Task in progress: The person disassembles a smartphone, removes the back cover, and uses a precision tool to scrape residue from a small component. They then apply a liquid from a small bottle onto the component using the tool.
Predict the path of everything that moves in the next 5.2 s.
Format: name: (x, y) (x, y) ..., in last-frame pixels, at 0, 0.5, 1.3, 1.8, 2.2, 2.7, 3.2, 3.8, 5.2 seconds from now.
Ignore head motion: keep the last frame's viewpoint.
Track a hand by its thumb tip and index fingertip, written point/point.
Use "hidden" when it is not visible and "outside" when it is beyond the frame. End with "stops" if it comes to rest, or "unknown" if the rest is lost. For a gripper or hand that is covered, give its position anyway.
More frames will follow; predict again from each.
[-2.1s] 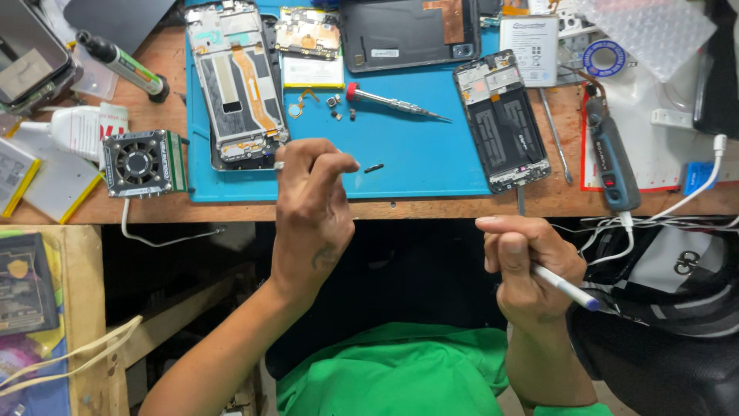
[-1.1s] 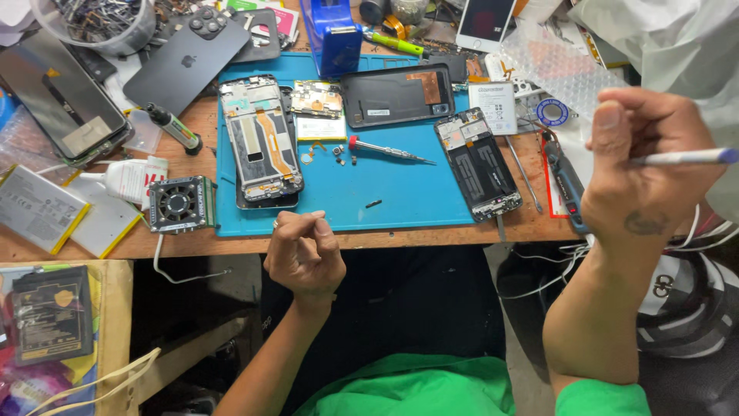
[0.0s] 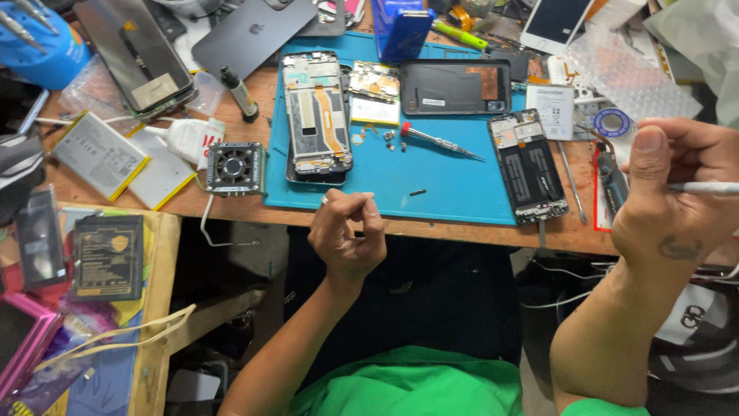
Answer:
silver precision knife: (699, 187) outside outside (696, 290) (642, 280) (675, 256) (674, 246) (625, 222) (484, 41)
tiny yellow cap: hidden hidden hidden hidden hidden hidden hidden (381, 217) (365, 180)
left hand: (370, 200)/(369, 196) (367, 197)/(366, 195) (357, 195)/(356, 194) (374, 305)/(364, 286) (342, 285)/(335, 277) (331, 279)/(335, 273) (306, 264)/(314, 261) (380, 219)/(382, 211) (346, 180)/(352, 170)
right hand: (643, 135)/(650, 141) (710, 166)/(706, 178) (723, 241)/(715, 245) (595, 218)/(575, 220) (593, 227)/(594, 227) (627, 204)/(627, 203) (625, 194)/(626, 189) (588, 179)/(585, 170) (474, 54)/(481, 43)

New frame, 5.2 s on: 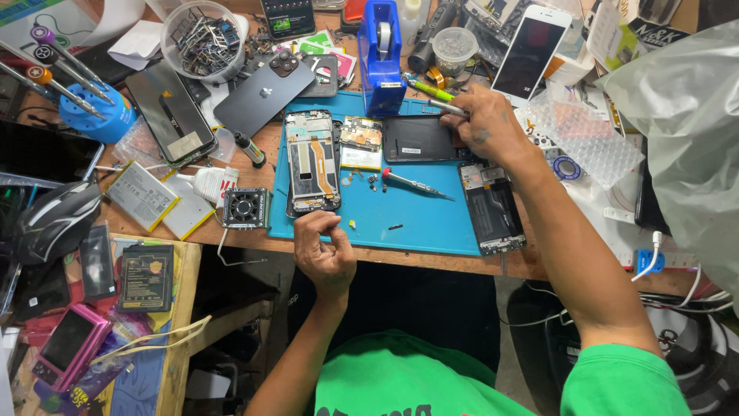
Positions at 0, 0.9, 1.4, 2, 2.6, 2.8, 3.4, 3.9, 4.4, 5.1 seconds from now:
silver precision knife: (450, 109) (518, 57) (468, 97) (448, 107) (507, 108) (538, 119) (559, 124) (585, 135) (533, 170) (414, 233)
black phone back cover: (423, 138) (472, 95) (438, 132) (431, 140) stops
black syringe tube with green label: (251, 149) (251, 149) (251, 149) (251, 149) (251, 149) (251, 149) (251, 149) (251, 149) (246, 141) (369, 198)
left hand: (333, 227)/(337, 219) (330, 228)/(333, 221) (333, 229)/(337, 221) (335, 228)/(339, 222) (333, 227)/(334, 220) (334, 228)/(335, 221) (333, 231)/(336, 224) (335, 230)/(333, 219) (259, 146)/(241, 134) (362, 192)/(366, 182)
right hand: (442, 119)/(448, 110) (501, 72)/(504, 72) (461, 109)/(462, 109) (448, 111)/(451, 113) (495, 123)/(510, 106) (516, 142)/(539, 113) (526, 154)/(563, 125) (562, 156)/(588, 140) (519, 183)/(520, 174) (418, 248)/(410, 232)

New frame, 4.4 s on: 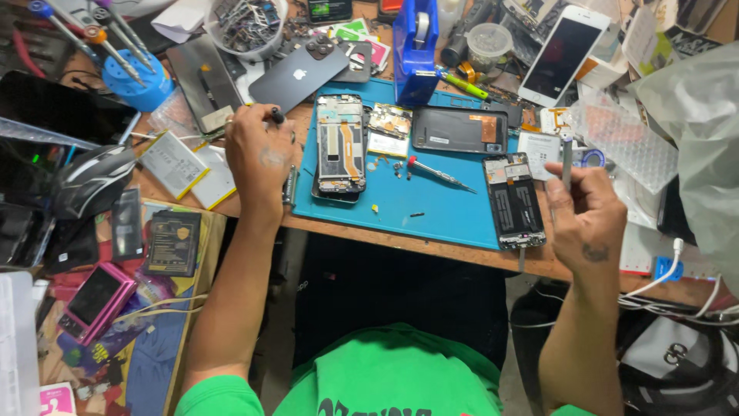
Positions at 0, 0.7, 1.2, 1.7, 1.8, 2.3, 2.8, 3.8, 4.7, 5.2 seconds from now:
silver precision knife: (567, 168) (438, 222) hidden hidden hidden hidden (438, 217) (530, 219) (514, 211) (514, 206)
black syringe tube with green label: (277, 118) (399, 182) (428, 197) (436, 194) (436, 194) (438, 198) (417, 183) (418, 210) (417, 211) (393, 198)
left hand: (290, 123)/(275, 109) (396, 174)/(398, 166) (441, 201)/(438, 176) (446, 197)/(447, 180) (448, 198)/(449, 179) (450, 201)/(451, 180) (430, 186)/(430, 170) (435, 222)/(441, 188) (435, 222)/(437, 189) (410, 198)/(409, 173)
right hand: (551, 180)/(552, 171) (441, 237)/(435, 221) (434, 225)/(434, 211) (442, 222)/(447, 210) (443, 222)/(447, 211) (442, 224)/(446, 212) (438, 228)/(442, 217) (509, 217)/(530, 205) (499, 214)/(513, 202) (509, 204)/(510, 203)

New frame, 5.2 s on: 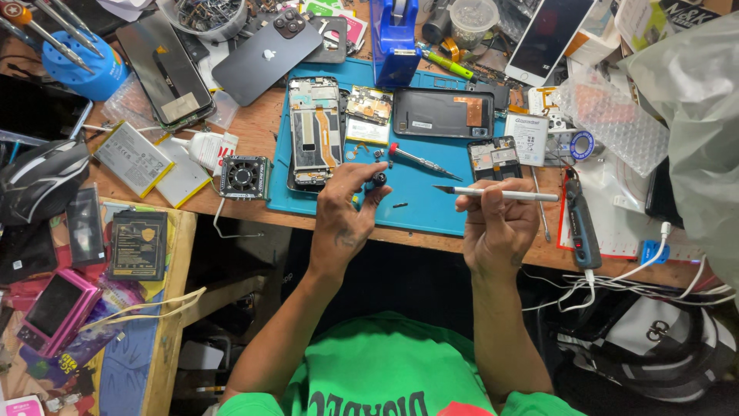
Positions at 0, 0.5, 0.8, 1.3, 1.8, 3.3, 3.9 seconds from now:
silver precision knife: (499, 194) (497, 206) (496, 208) (496, 215) (484, 206) (465, 205) (466, 206)
small thin black component: (400, 206) (400, 206) (400, 206) (403, 210) (410, 199) (404, 190) (404, 189)
left hand: (390, 188)/(388, 161) (387, 191)/(366, 155) (397, 218)/(391, 210) (400, 215)/(394, 212) (404, 205)/(402, 201) (404, 196)/(393, 192) (402, 197)/(392, 191)
right hand: (494, 192)/(495, 190) (493, 202)/(497, 201) (491, 207)/(494, 204) (492, 211)/(493, 209) (480, 204)/(483, 199) (453, 204)/(468, 194) (453, 205)/(468, 194)

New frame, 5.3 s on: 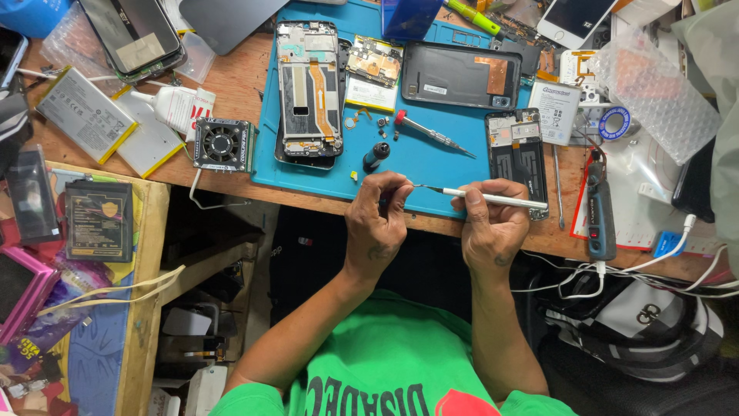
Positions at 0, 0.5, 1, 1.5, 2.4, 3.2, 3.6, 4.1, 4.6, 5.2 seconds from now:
silver precision knife: (487, 198) (487, 196) (488, 197) (488, 196) (496, 184) (460, 160) stops
small thin black component: (419, 186) (419, 186) (419, 185) (419, 186) (402, 192) (405, 191) (405, 189) (405, 181) stops
left hand: (411, 187)/(403, 181) (410, 188)/(403, 180) (411, 187)/(402, 179) (411, 187)/(403, 177) (394, 194)/(358, 141) (398, 195)/(370, 145) (398, 193)/(369, 144) (397, 187)/(374, 143) (399, 182)/(379, 138) (400, 181)/(381, 138)
right hand: (473, 191)/(486, 184) (473, 192)/(484, 186) (476, 192)/(485, 186) (476, 193)/(484, 187) (480, 185)/(490, 170) (451, 163)/(448, 154) (451, 162)/(448, 156) (454, 162)/(453, 157) (456, 160)/(456, 156) (450, 160)/(449, 152)

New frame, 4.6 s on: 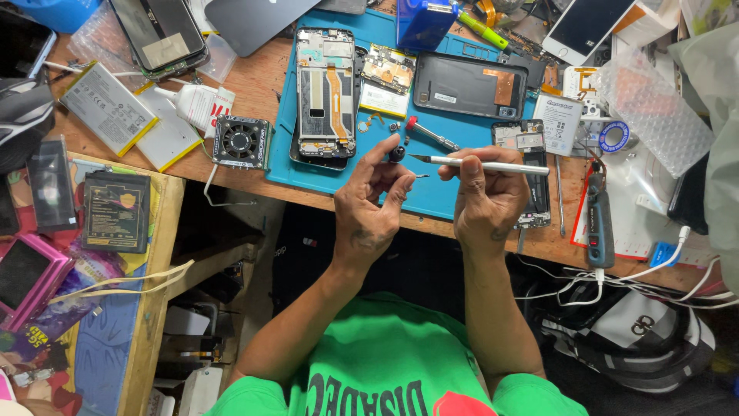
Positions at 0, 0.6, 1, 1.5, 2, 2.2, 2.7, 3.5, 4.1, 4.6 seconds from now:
silver precision knife: (480, 164) (477, 160) (476, 160) (472, 155) (485, 161) (502, 176) (516, 211) (504, 210) stops
small thin black component: (421, 176) (421, 176) (422, 176) (422, 176) (420, 177) (423, 190) (445, 196) (437, 194) stops
left hand: (415, 180)/(397, 137) (415, 179)/(398, 137) (416, 180)/(399, 136) (415, 180)/(397, 137) (409, 182)/(375, 137) (414, 194)/(394, 180) (436, 199)/(425, 185) (429, 199)/(415, 186) stops
right hand: (472, 161)/(472, 157) (466, 160)/(465, 153) (466, 161)/(464, 155) (470, 154)/(462, 150) (490, 160)/(477, 159) (511, 174)/(496, 172) (515, 208)/(513, 203) (498, 207)/(499, 205) (493, 205)/(496, 202) (491, 204)/(494, 201)

